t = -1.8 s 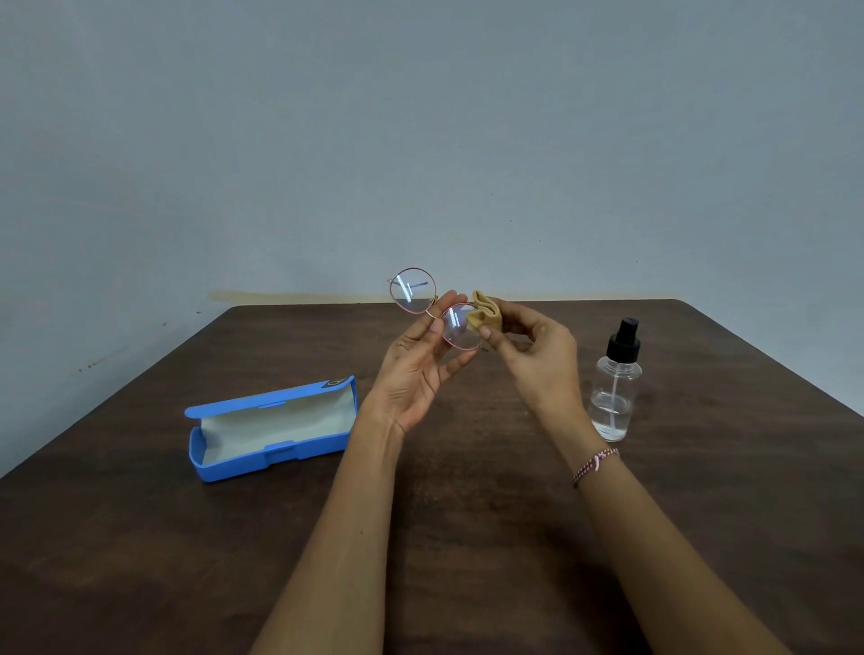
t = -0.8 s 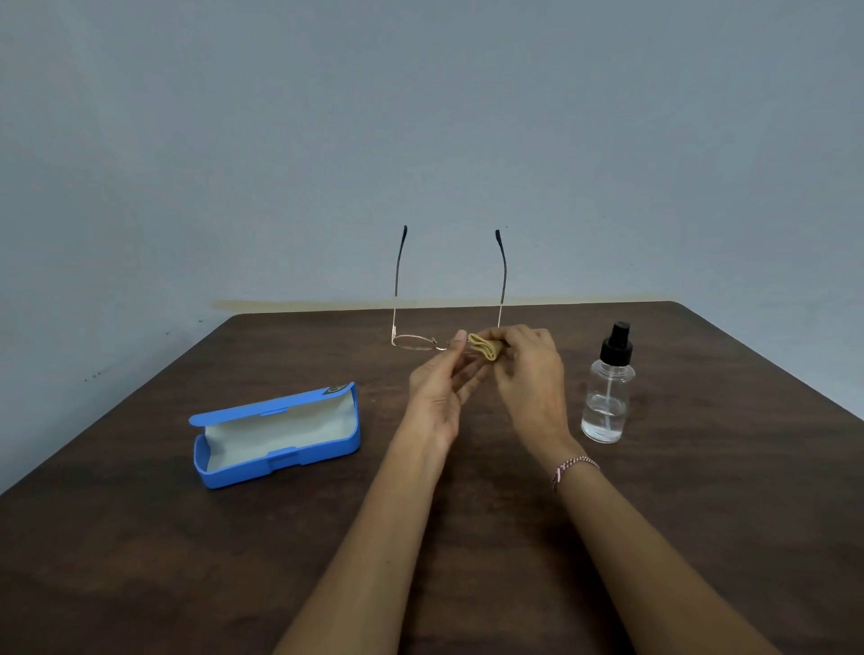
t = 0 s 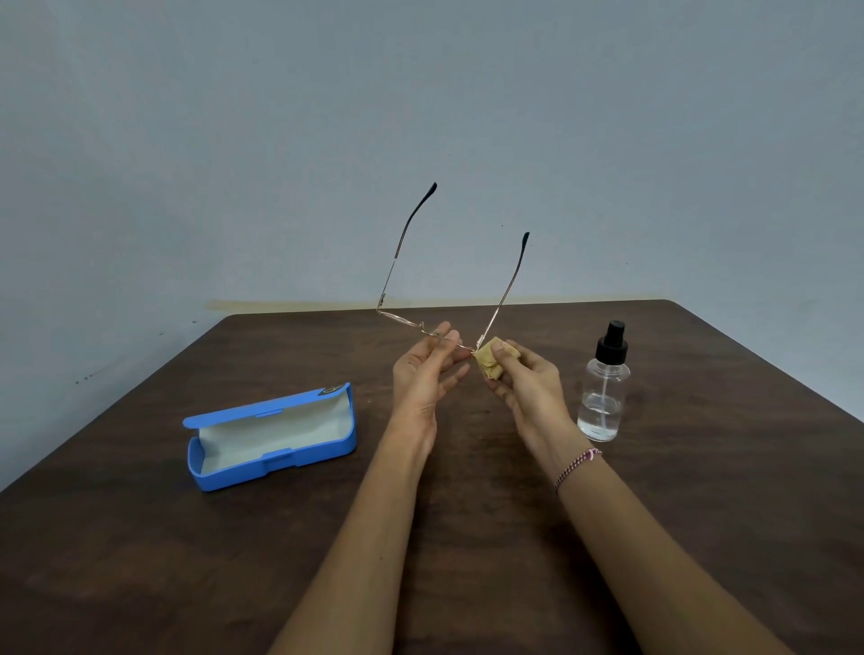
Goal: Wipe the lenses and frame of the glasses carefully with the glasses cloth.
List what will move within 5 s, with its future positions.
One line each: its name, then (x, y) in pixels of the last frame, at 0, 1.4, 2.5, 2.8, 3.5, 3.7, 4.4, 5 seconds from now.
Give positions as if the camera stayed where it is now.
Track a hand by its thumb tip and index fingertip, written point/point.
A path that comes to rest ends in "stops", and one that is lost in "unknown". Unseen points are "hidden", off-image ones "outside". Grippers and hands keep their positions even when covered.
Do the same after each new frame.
round wire-frame glasses: (432, 332) (437, 339) (448, 342) (445, 330) (434, 329) (435, 327) (429, 322) (428, 321)
yellow glasses cloth: (494, 357) (493, 341) (501, 335) (493, 336) (481, 341) (498, 327) (477, 343) (500, 314)
left hand: (459, 336)/(454, 326) (468, 345)/(466, 334) (475, 358)/(475, 335) (458, 342)/(466, 332) (450, 339)/(458, 331) (451, 340)/(459, 330) (436, 340)/(451, 327) (433, 336)/(449, 328)
right hand: (492, 348)/(499, 344) (521, 327)/(489, 331) (491, 332)/(499, 325) (476, 338)/(489, 331) (467, 343)/(477, 333) (484, 327)/(497, 323) (462, 349)/(476, 335) (489, 319)/(501, 309)

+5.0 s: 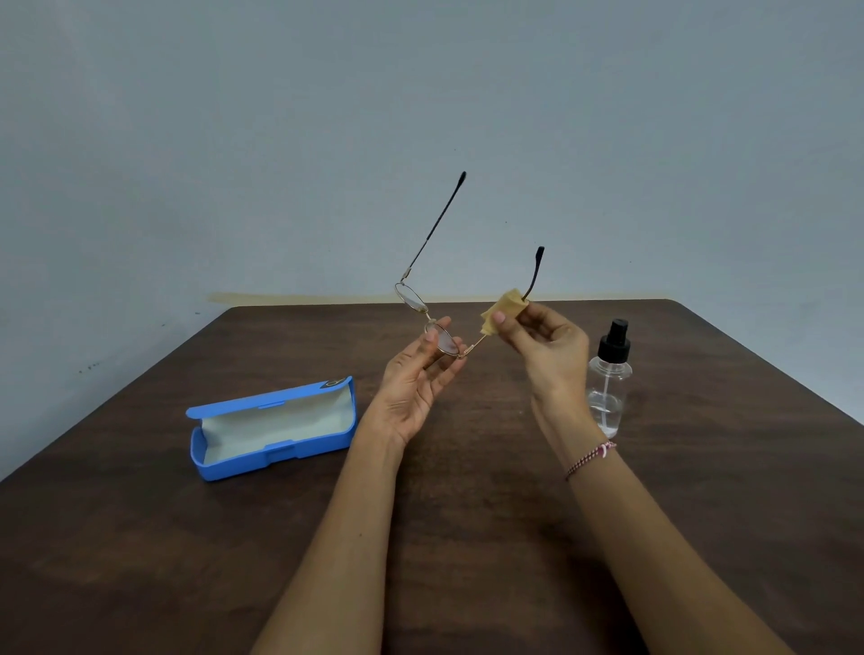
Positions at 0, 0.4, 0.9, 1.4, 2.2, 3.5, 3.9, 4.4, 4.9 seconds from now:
round wire-frame glasses: (431, 316) (428, 317) (424, 313) (429, 317) (439, 326) (469, 335) (486, 346) (494, 354) (476, 337)
yellow glasses cloth: (504, 311) (512, 301) (505, 306) (536, 281) (503, 316) (497, 313) (489, 316) (480, 321) (511, 306)
left hand: (435, 331)/(452, 324) (427, 328)/(446, 323) (430, 332)/(446, 321) (437, 337)/(449, 328) (461, 340)/(464, 326) (458, 340)/(439, 322) (495, 359)/(468, 331) (496, 357)/(477, 322) (488, 355)/(469, 311)
right hand: (492, 315)/(504, 305) (499, 305)/(516, 290) (494, 310)/(507, 298) (523, 283)/(542, 264) (490, 316)/(499, 309) (489, 318)/(502, 303) (486, 327)/(490, 312) (477, 330)/(483, 314) (505, 310)/(513, 302)

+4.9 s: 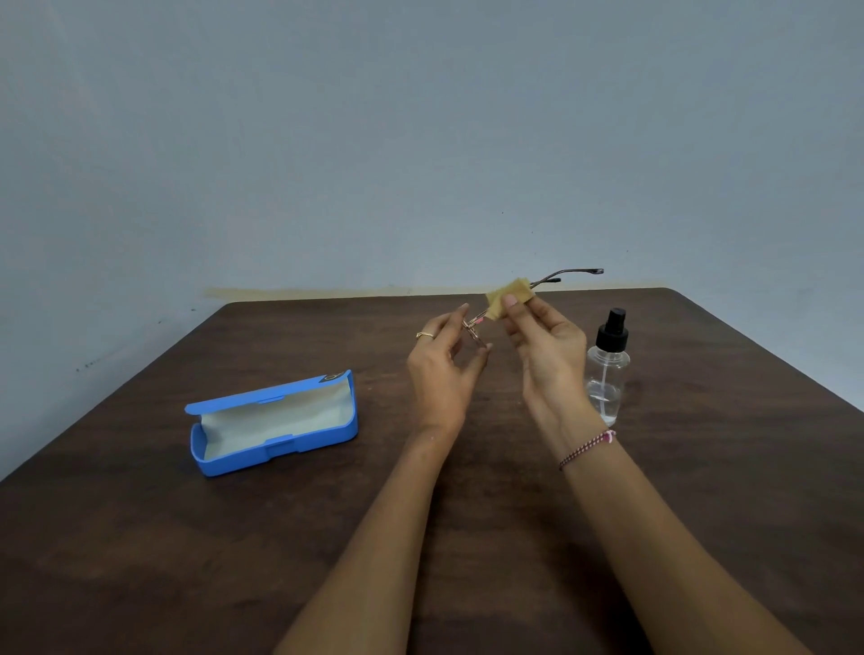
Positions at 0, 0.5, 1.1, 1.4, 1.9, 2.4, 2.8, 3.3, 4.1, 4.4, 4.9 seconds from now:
round wire-frame glasses: (474, 328) (471, 325) (471, 328) (458, 325) (446, 322) (437, 314) (438, 315) (447, 311) (462, 320) (456, 309) (449, 327)
yellow glasses cloth: (509, 297) (508, 296) (525, 291) (491, 298) (520, 286) (553, 266) (540, 270) (475, 308) (489, 303) (474, 311) (539, 268)
left hand: (486, 346)/(467, 302) (487, 344)/(464, 303) (478, 341)/(464, 300) (471, 344)/(450, 298) (457, 341)/(443, 298) (448, 339)/(429, 298) (448, 335)/(428, 291) (459, 340)/(437, 283) (465, 343)/(449, 282) (462, 345)/(448, 284) (461, 342)/(438, 305)
right hand: (503, 300)/(511, 292) (500, 301)/(510, 289) (519, 293)/(523, 287) (487, 301)/(493, 289) (514, 289)/(520, 279) (549, 271)/(550, 263) (534, 276)/(533, 268) (467, 317)/(471, 304) (485, 307)/(485, 305) (471, 315)/(469, 313) (537, 270)/(539, 265)

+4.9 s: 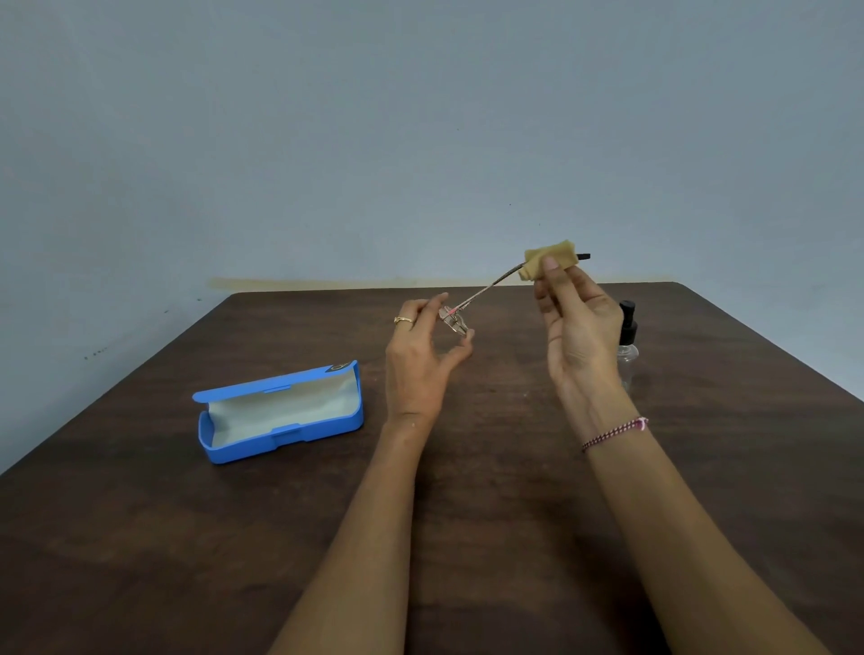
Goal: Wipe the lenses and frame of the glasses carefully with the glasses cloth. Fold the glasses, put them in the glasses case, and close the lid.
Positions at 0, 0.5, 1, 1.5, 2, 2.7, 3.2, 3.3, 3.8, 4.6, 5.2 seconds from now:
round wire-frame glasses: (456, 319) (433, 323) (447, 328) (454, 340) (465, 353) (473, 373) stops
yellow glasses cloth: (548, 259) (483, 309) (466, 456) (466, 454) (466, 454) (466, 454) (466, 454) (466, 454) (466, 454) (453, 421) (439, 439)
left hand: (467, 333)/(445, 296) (444, 324)/(418, 303) (444, 318)/(423, 311) (438, 324)/(435, 327) (439, 325)/(434, 341) (419, 364)/(419, 358) (419, 370)/(418, 368) (415, 368)/(419, 370) (420, 398)/(418, 385) (441, 427)/(448, 434) (410, 426)/(413, 419)
right hand: (547, 262)/(549, 257) (481, 314)/(477, 308) (464, 458)/(459, 441) (510, 339)/(512, 337) (512, 346)/(519, 335) (526, 363)/(520, 358) (528, 364)/(523, 374) (532, 369)/(523, 382) (483, 401)/(494, 388) (471, 425)/(478, 409) (455, 427)/(455, 434)

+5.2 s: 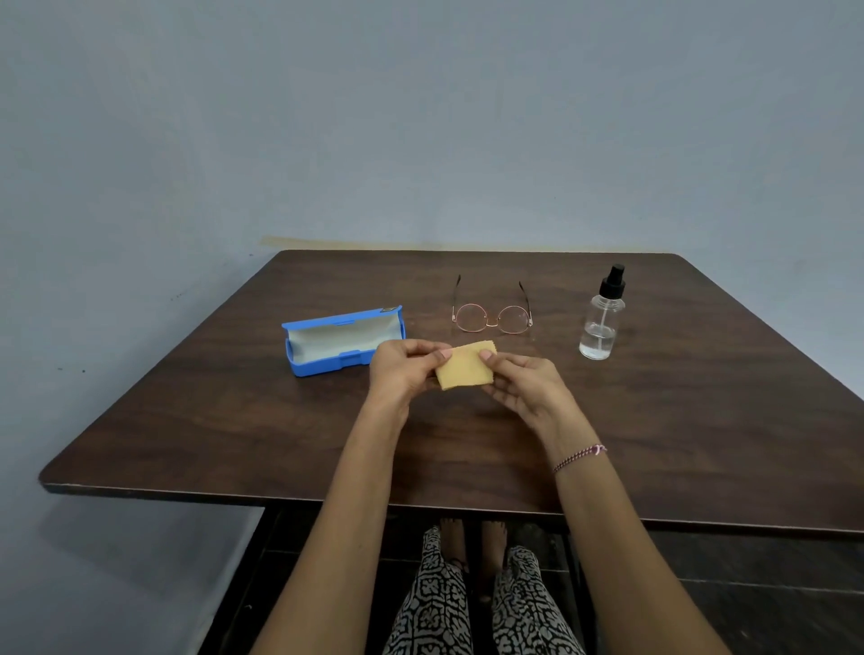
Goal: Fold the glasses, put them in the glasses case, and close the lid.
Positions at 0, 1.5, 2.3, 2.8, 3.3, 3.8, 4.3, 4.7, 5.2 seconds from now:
yellow glasses cloth: (466, 365) (422, 349) (346, 338) stops
left hand: (447, 352)/(449, 347) (407, 339)/(408, 342) (316, 341)/(294, 324) (300, 331)/(255, 313) (300, 340)/(271, 309) (306, 353)/(262, 304) (293, 321)/(241, 292) (393, 282)/(368, 253) (452, 308)/(438, 303)
right hand: (480, 354)/(480, 358) (438, 336)/(434, 337) (390, 333)/(405, 317) (393, 324)/(400, 314) (394, 327)/(401, 300) (396, 332)/(407, 298) (403, 310)/(413, 279) (498, 284)/(505, 267) (525, 319)/(531, 309)

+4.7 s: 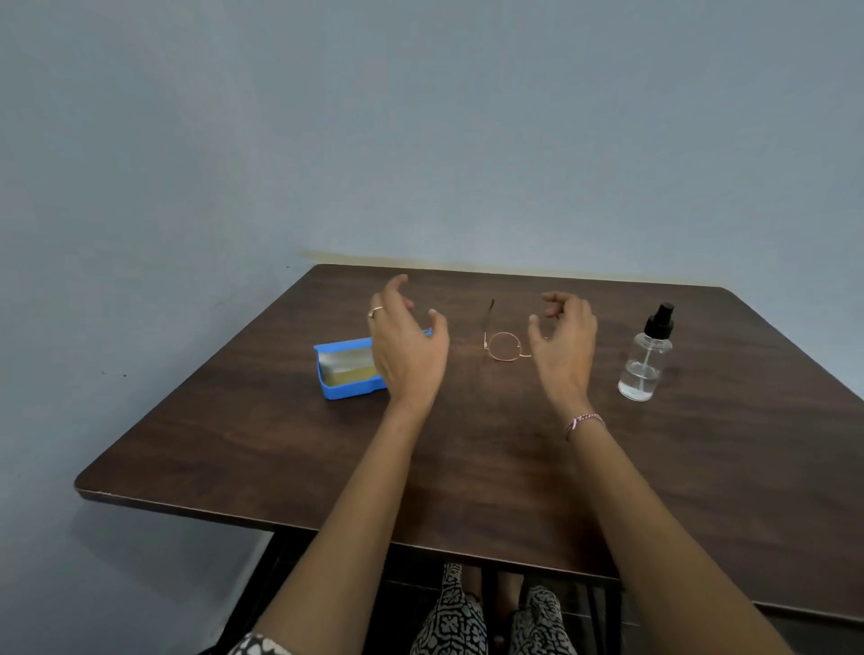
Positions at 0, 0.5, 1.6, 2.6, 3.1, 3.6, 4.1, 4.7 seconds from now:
left hand: (428, 310)/(405, 279) (485, 336)/(471, 330) (481, 345)/(478, 343) (482, 339)/(474, 328) (480, 336)/(473, 324) (480, 338)/(473, 325) (476, 340)/(475, 326) (474, 343)/(477, 329)
right hand: (536, 316)/(543, 299) (560, 352)/(567, 341) (571, 344)/(560, 344) (564, 349)/(569, 340) (564, 345)/(570, 332) (568, 349)/(563, 340) (565, 354)/(553, 346) (563, 350)/(568, 341)

